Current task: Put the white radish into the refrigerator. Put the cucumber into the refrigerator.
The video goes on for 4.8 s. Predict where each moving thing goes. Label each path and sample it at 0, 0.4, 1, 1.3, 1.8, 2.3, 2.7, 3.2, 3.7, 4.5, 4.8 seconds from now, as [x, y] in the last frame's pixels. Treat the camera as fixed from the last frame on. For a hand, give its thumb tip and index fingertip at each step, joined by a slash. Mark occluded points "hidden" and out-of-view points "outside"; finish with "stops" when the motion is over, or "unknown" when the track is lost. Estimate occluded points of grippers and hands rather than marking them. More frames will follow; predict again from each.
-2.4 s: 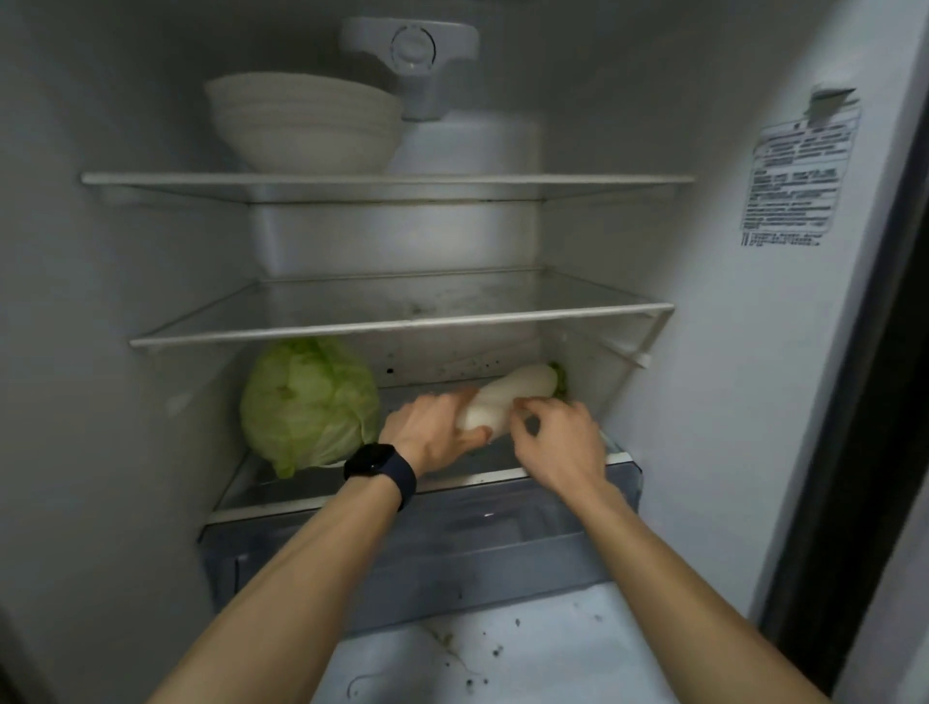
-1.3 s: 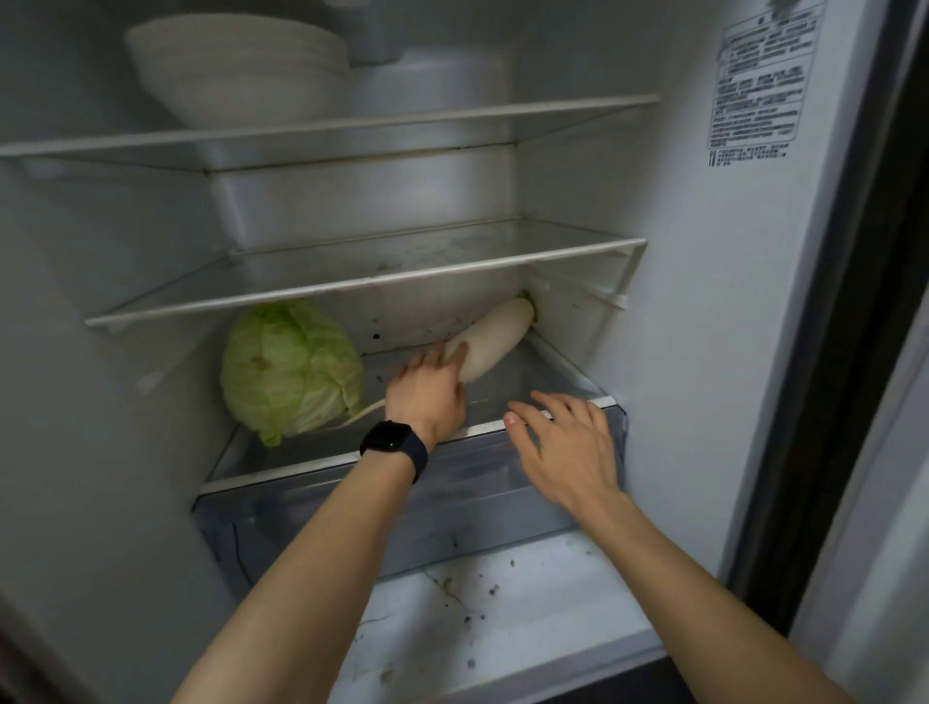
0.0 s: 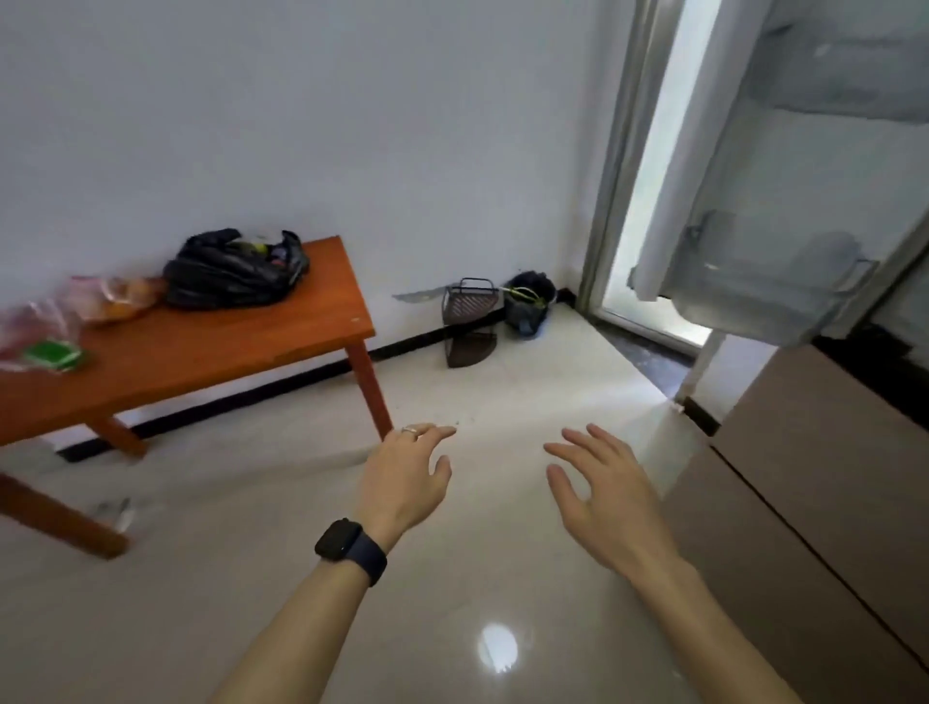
green plastic food packet: [52, 354] [52, 354] [52, 354] [52, 354] [52, 354] [41, 350] [39, 344] [115, 343] [259, 358] outside outside
left hand: [446, 453]/[452, 423] [89, 452]/[106, 419] outside outside outside [4, 390]/[8, 378] [4, 391]/[11, 377] [91, 360]/[111, 349] [279, 329]/[309, 312] [853, 311]/outside outside
right hand: [554, 468]/[545, 448] [189, 431]/[198, 410] [32, 380]/[42, 366] [17, 351]/[32, 341] [1, 349]/[24, 336] [30, 369]/[59, 339] [34, 358]/[60, 340] [107, 367]/[140, 347] [257, 401]/[295, 378] [913, 504]/outside outside

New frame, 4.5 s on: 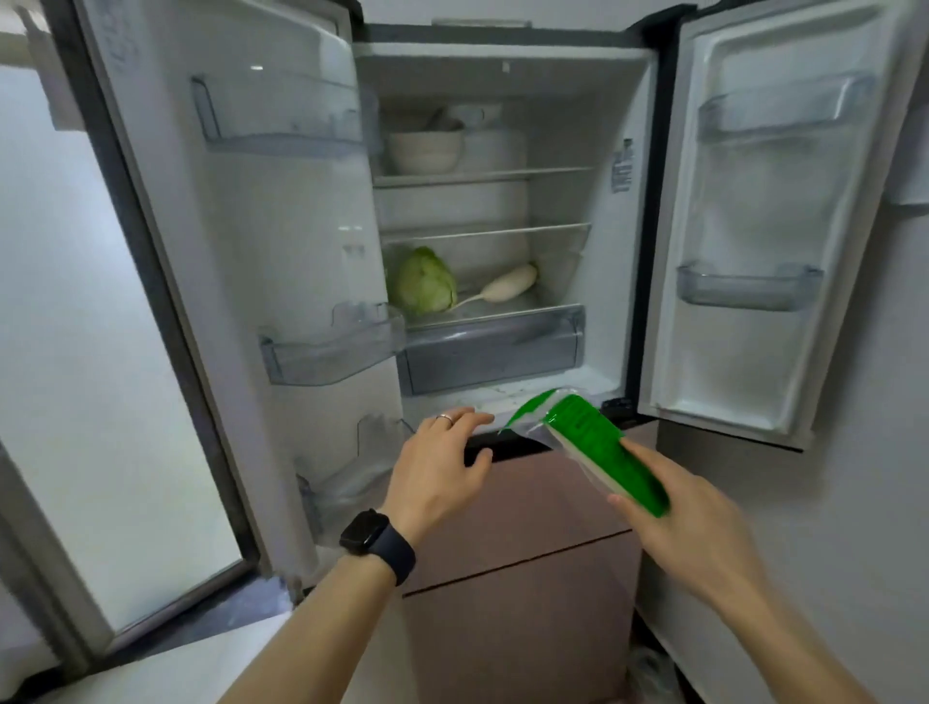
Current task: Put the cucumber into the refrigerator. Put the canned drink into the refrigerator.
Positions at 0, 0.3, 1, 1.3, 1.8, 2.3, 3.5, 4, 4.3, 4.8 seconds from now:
green plastic food packet: [598, 447] [606, 327] [534, 205] [516, 204] [512, 214] [508, 212] [553, 234] hidden hidden hidden
left hand: [488, 448]/[489, 412] [520, 341]/[517, 316] [477, 236]/[467, 222] [471, 217]/[461, 216] [470, 218]/[457, 216] [467, 222]/[459, 229] [510, 530]/[484, 498] outside unknown
right hand: [612, 497]/[621, 437] [612, 366]/[617, 324] [545, 218]/[541, 198] [526, 217]/[521, 203] [524, 215]/[523, 212] [505, 215]/[517, 218] [571, 496]/[552, 485] outside unknown

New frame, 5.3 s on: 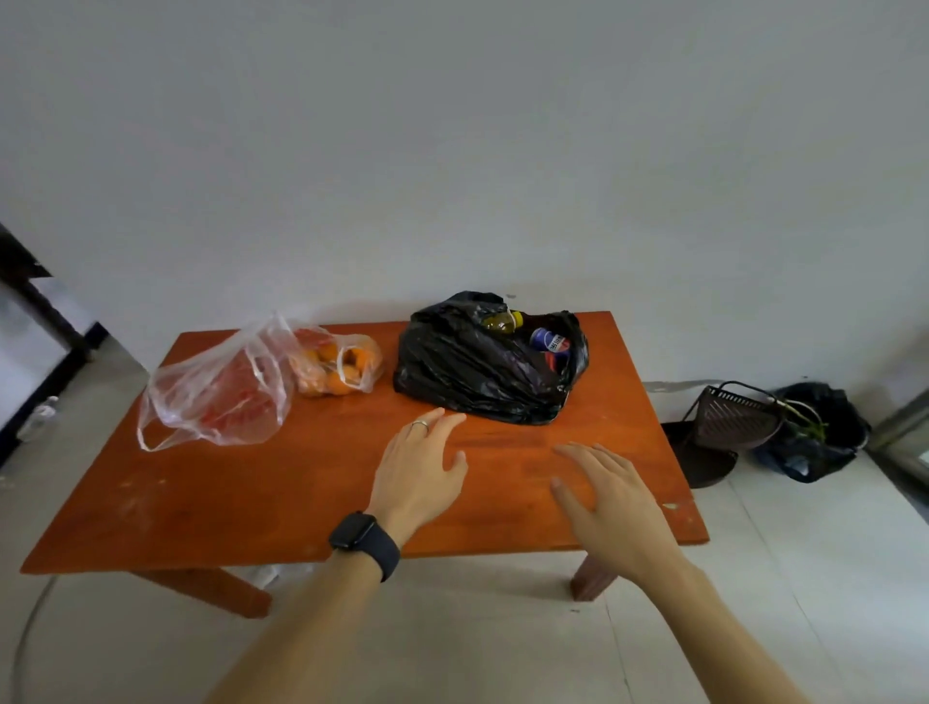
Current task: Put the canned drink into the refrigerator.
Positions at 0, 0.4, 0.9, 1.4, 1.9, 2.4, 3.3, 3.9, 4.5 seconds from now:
red Coca-Cola can: [553, 361] [553, 361] [553, 361] [543, 358] [543, 357] [539, 341] [669, 415] outside hidden
blue Pepsi can: [549, 341] [549, 341] [545, 332] [554, 349] [559, 354] [573, 351] [703, 522] hidden hidden
left hand: [461, 450]/[461, 411] [499, 333]/[504, 310] [538, 334]/[533, 331] [559, 363]/[527, 362] [559, 365]/[536, 356] [553, 355]/[533, 331] [671, 407]/[666, 405] unknown
right hand: [553, 476]/[553, 440] [540, 353]/[545, 337] [549, 328]/[548, 319] [559, 360]/[569, 333] [559, 363]/[570, 336] [564, 362]/[585, 335] [715, 505]/[741, 511] unknown

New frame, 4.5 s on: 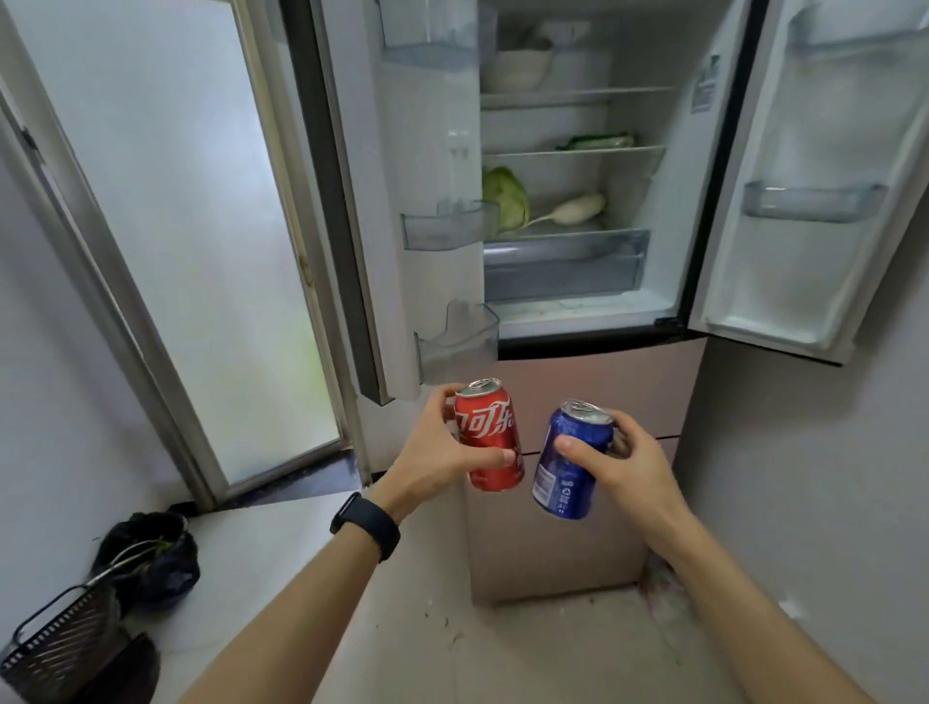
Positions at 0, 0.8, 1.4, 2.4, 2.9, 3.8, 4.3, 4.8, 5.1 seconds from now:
red Coca-Cola can: [489, 434] [455, 293] [453, 329] [455, 345] stops
blue Pepsi can: [572, 459] [512, 272] [484, 318] [483, 330] stops
left hand: [512, 453]/[473, 390] [482, 306]/[440, 269] [470, 319]/[431, 302] [465, 341]/[440, 306] [352, 553]/[328, 526] outside unknown
right hand: [561, 447]/[578, 412] [507, 275]/[519, 251] [475, 322]/[480, 297] [493, 339]/[494, 306] [419, 496]/[402, 483] outside outside outside outside

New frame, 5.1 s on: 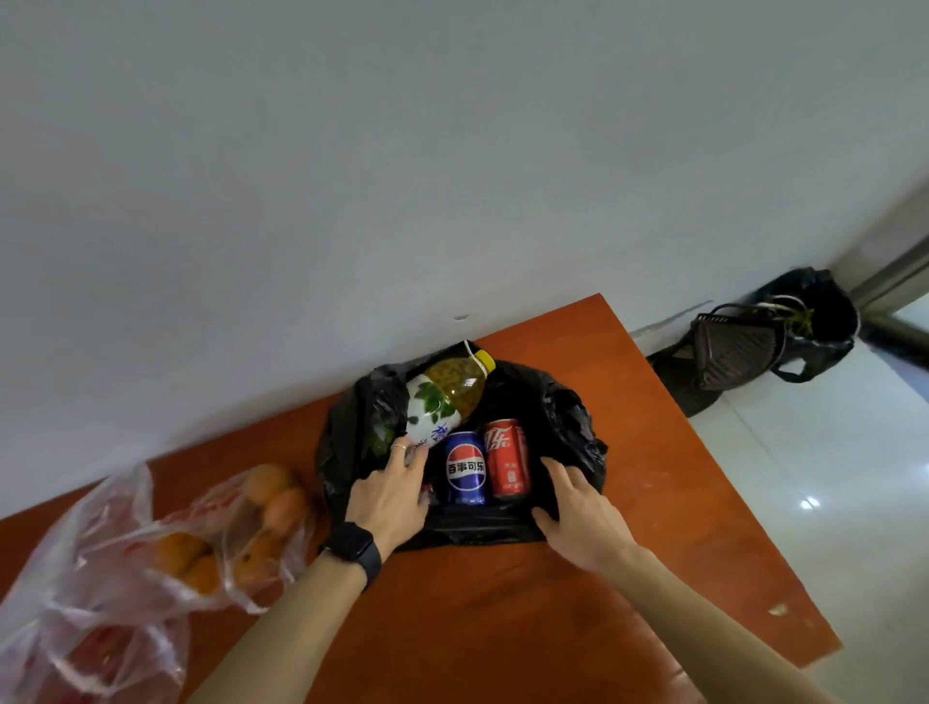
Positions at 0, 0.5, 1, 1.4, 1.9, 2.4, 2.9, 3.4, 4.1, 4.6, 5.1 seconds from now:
red Coca-Cola can: [507, 459] [498, 448] [523, 447] [602, 507] outside hidden hidden hidden hidden hidden hidden
blue Pepsi can: [464, 467] [463, 450] [479, 447] [509, 461] [696, 551] outside hidden hidden hidden hidden hidden
left hand: [429, 489]/[423, 443] [476, 464]/[451, 423] [495, 487]/[492, 435] [517, 489]/[503, 420] [719, 605]/[720, 516] outside unknown
right hand: [533, 505]/[544, 456] [490, 453]/[528, 426] [520, 472]/[556, 418] [580, 522]/[624, 468] [761, 684]/[859, 624] unknown

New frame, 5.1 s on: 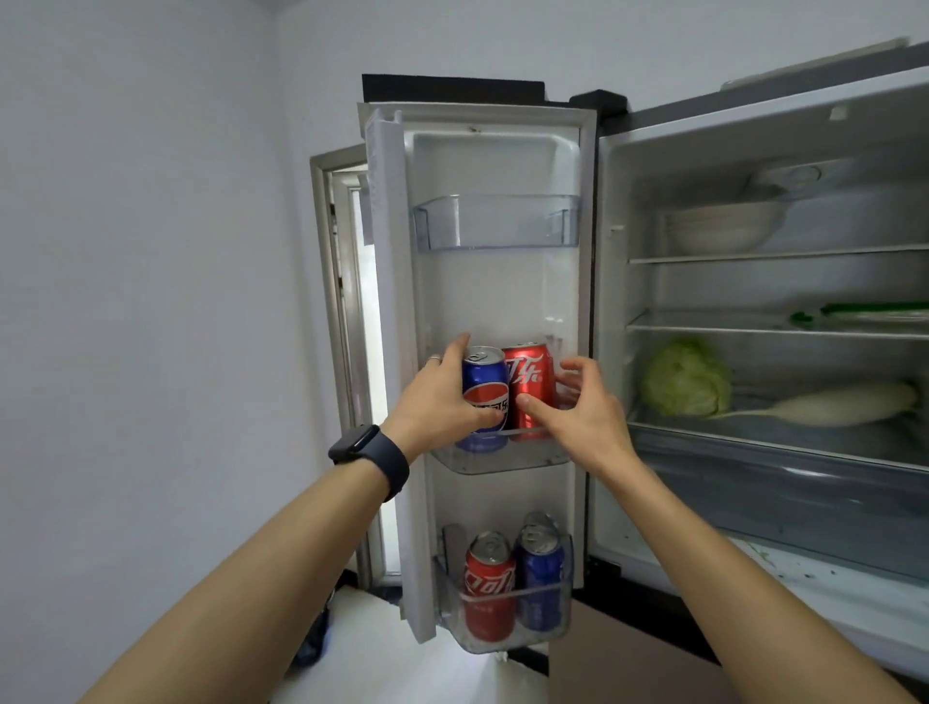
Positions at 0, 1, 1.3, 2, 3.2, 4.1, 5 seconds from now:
red Coca-Cola can: [530, 388] [534, 380] [530, 385] [508, 396] hidden hidden hidden
blue Pepsi can: [483, 396] [483, 389] [487, 390] [462, 398] hidden hidden hidden
left hand: [503, 414]/[467, 333] [497, 376]/[474, 340] [496, 383]/[480, 343] [374, 519]/[377, 476] outside outside outside
right hand: [519, 396]/[560, 357] [512, 402]/[555, 380] [526, 389]/[566, 368] [467, 535]/[465, 508] outside outside outside

